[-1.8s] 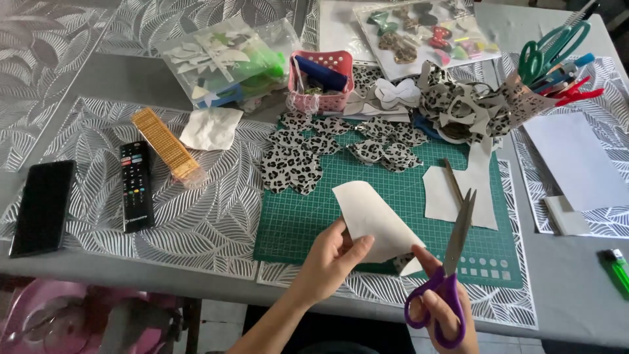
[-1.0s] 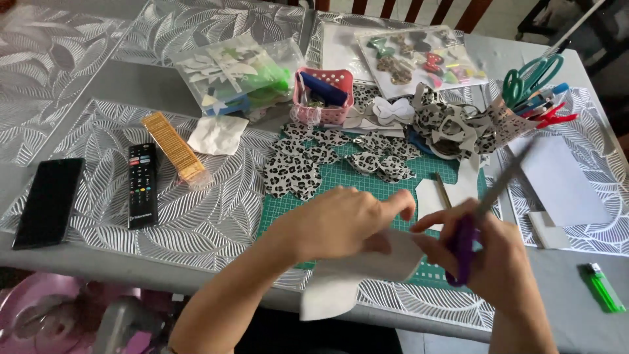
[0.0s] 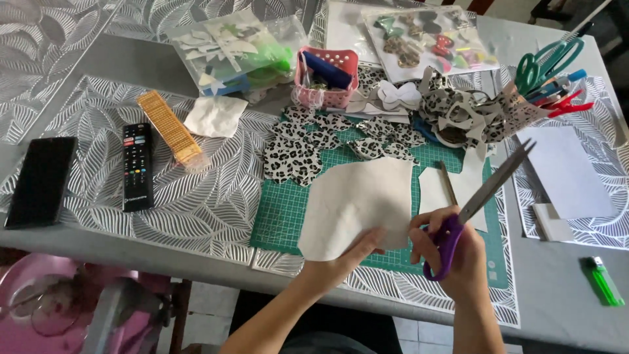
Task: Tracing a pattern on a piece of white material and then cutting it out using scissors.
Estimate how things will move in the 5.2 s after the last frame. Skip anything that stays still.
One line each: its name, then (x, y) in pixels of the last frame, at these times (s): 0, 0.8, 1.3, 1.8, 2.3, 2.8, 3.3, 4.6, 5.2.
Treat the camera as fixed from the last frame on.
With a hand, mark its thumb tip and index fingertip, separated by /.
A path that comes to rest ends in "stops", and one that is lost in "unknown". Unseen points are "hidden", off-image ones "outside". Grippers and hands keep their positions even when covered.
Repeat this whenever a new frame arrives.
purple-handled scissors: (461, 218) (395, 274) (394, 278) (396, 280) (399, 276) (396, 274) (396, 273) (400, 276) (400, 279)
white material piece with leopard-print reverse: (358, 206) (358, 209) (356, 213) (358, 215) (358, 219) (356, 226) (355, 225) (356, 221) (350, 221)
left hand: (382, 241)/(383, 237) (387, 249)/(373, 202) (386, 246)/(356, 189) (388, 251)/(378, 216) (395, 246)/(379, 288) (392, 254)/(378, 219) (392, 249)/(394, 224) (395, 250)/(383, 291) (382, 250)/(365, 220)
right hand: (413, 232)/(431, 233) (373, 311)/(372, 287) (371, 311)/(373, 297) (372, 313)/(379, 304) (374, 311)/(369, 300) (371, 307)/(367, 270) (371, 305)/(368, 286) (379, 311)/(376, 305) (377, 316)/(379, 310)

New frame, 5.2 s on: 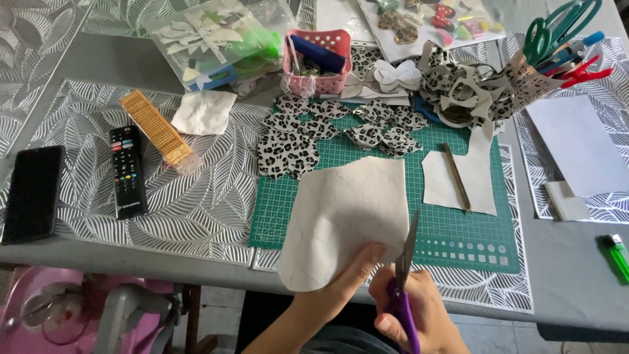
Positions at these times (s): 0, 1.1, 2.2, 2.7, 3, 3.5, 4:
white material piece with leopard-print reverse: (346, 218) (350, 216) (353, 222) (356, 219) (357, 228) (359, 230) (361, 232)
left hand: (381, 249)/(363, 215) (381, 253)/(358, 212) (377, 261)/(353, 215) (374, 258)/(357, 218) (383, 258)/(365, 216) (375, 261)/(355, 210) (369, 265)/(347, 204)
right hand: (377, 322)/(381, 311) (389, 329)/(389, 312) (398, 331)/(408, 321) (398, 327)/(411, 318) (395, 323)/(402, 316) (397, 327)/(394, 311) (399, 329)/(394, 307)

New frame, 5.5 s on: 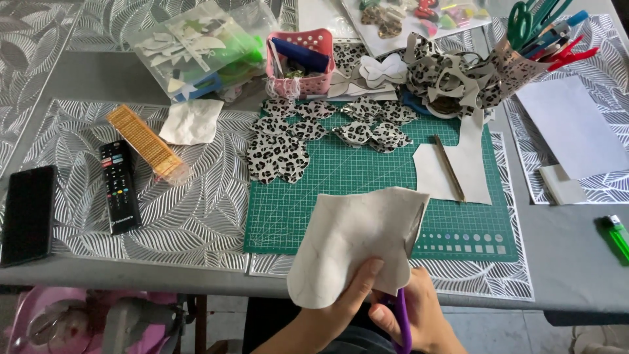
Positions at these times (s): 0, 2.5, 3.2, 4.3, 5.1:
purple-handled scissors: (404, 285) (400, 254) (400, 265) (401, 276) (404, 278)
white material piece with leopard-print reverse: (356, 241) (344, 279) (337, 285) (326, 293) (316, 292)
left hand: outside/(368, 329) (360, 243)/(359, 236) (362, 241)/(344, 255) (366, 257)/(362, 258) (365, 268)/(371, 164)
right hand: (371, 309)/(380, 308) outside (372, 309)/(400, 303) (389, 319)/(403, 306) (387, 317)/(397, 310)

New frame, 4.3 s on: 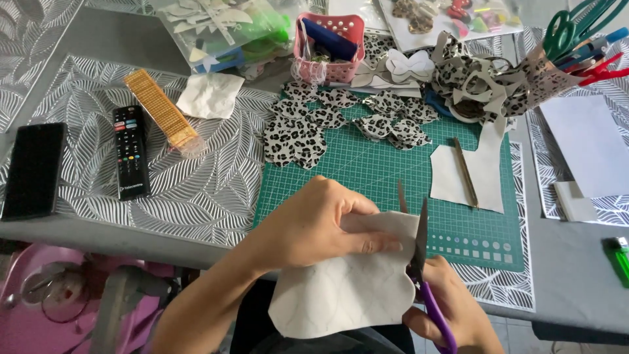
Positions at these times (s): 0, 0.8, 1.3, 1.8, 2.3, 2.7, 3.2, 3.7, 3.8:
white material piece with leopard-print reverse: (349, 280) (341, 279) (335, 277) (330, 277) (334, 276) (367, 279) (367, 280) (368, 278) (370, 270)
left hand: (395, 249)/(387, 250) (395, 259)/(410, 155) (397, 262)/(418, 147) (394, 265)/(420, 154) (400, 261)/(423, 157) (412, 260)/(423, 154) (413, 263)/(429, 163) (413, 257)/(426, 160) (385, 246)/(407, 180)
right hand: (403, 314)/(417, 303) (403, 312)/(411, 306) (408, 315)/(419, 311) (408, 317)/(427, 314) (409, 311)/(428, 314) (399, 310)/(406, 308) (400, 313)/(395, 301) (400, 312)/(410, 307) (406, 307)/(408, 301)

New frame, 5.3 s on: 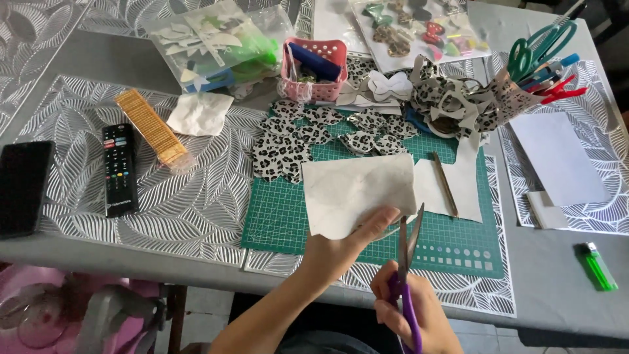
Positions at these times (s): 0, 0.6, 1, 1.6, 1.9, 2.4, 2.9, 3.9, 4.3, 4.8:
purple-handled scissors: (403, 273) (412, 262) (413, 262) (414, 263) (414, 268) (413, 266) (412, 266) (402, 263) stops
white material piece with leopard-print reverse: (358, 191) (370, 203) (371, 203) (377, 196) (388, 189) (401, 190) (400, 194) (396, 193) (394, 193) (400, 190)
left hand: (356, 216)/(385, 206) (403, 236)/(387, 196) (401, 235)/(382, 190) (395, 236)/(382, 185) (385, 242)/(379, 218) (383, 248)/(388, 231) (379, 249)/(386, 233) (383, 245)/(368, 230) (381, 248)/(370, 233) (383, 240)/(381, 213)
right hand: (376, 304)/(389, 305) (381, 291)/(391, 286) (382, 287)/(394, 290) (384, 293)/(396, 297) (403, 309)/(411, 302) (405, 311)/(414, 297) (403, 311)/(417, 301) (380, 310)/(388, 296) (378, 308)/(391, 300) (375, 299)/(390, 302)

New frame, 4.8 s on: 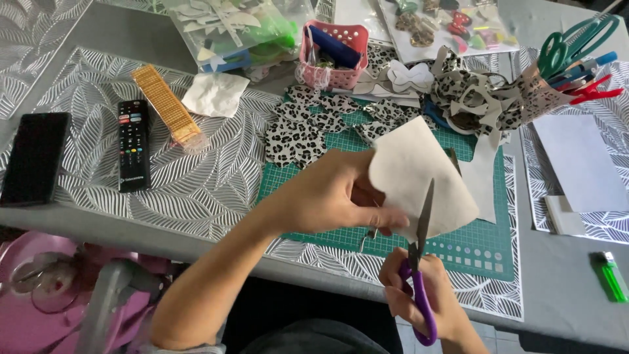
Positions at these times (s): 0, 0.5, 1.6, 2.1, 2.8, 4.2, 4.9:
purple-handled scissors: (415, 260) (403, 262) (399, 267) (398, 268) (399, 267) (401, 273) (353, 278)
white material piece with leopard-print reverse: (421, 181) (399, 190) (390, 198) (390, 201) (389, 208) (376, 209) (350, 224)
left hand: (399, 231)/(397, 204) (393, 236)/(396, 180) (378, 247)/(392, 188) (375, 238)/(378, 167) (373, 238)/(390, 170) (365, 234)/(389, 164) (326, 259)/(318, 238)
right hand: (384, 292)/(398, 295) (370, 288)/(383, 291) (375, 298)/(391, 302) (374, 299)/(386, 295) (379, 302)/(401, 304) (392, 316)/(398, 313) (337, 311)/(353, 317)

